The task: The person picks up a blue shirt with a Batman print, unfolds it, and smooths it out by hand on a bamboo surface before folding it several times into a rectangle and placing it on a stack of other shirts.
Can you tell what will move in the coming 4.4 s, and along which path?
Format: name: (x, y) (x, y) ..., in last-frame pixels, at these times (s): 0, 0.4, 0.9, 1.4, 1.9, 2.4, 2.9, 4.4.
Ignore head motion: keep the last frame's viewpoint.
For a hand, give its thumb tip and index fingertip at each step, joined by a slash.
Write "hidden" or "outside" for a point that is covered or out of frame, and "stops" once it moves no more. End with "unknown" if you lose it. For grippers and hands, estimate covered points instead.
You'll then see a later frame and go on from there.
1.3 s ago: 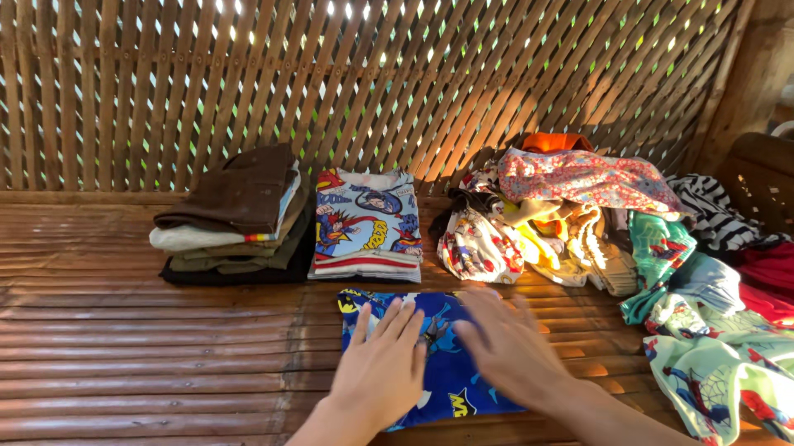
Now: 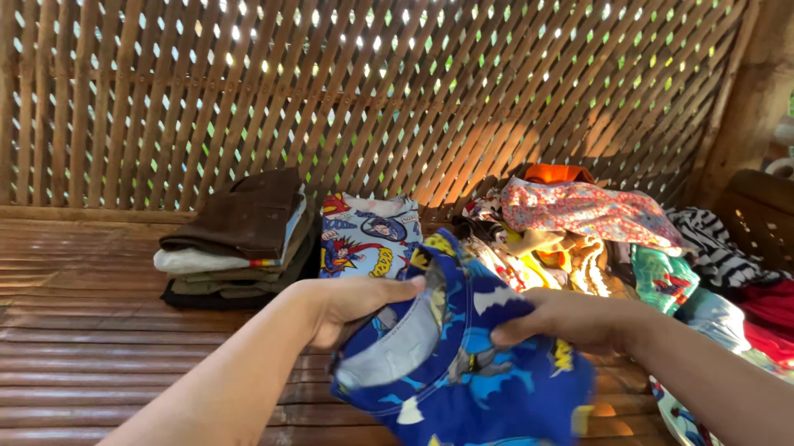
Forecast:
blue Batman print shirt: (465, 359) (478, 320) (425, 180) (369, 221) (381, 157) (372, 130) (363, 220) (354, 242)
left hand: (416, 287)/(415, 302) (403, 251)/(449, 292) (380, 162)/(381, 166) (331, 237)/(332, 243) (335, 135)/(338, 143) (331, 128)/(328, 125) (326, 230)/(322, 223) (420, 324)/(423, 281)
right hand: (496, 347)/(483, 341) (500, 283)/(479, 284) (465, 185)/(462, 188) (412, 241)/(407, 221) (430, 138)/(420, 120) (421, 127)/(416, 124) (410, 236)/(410, 217) (438, 321)/(424, 302)

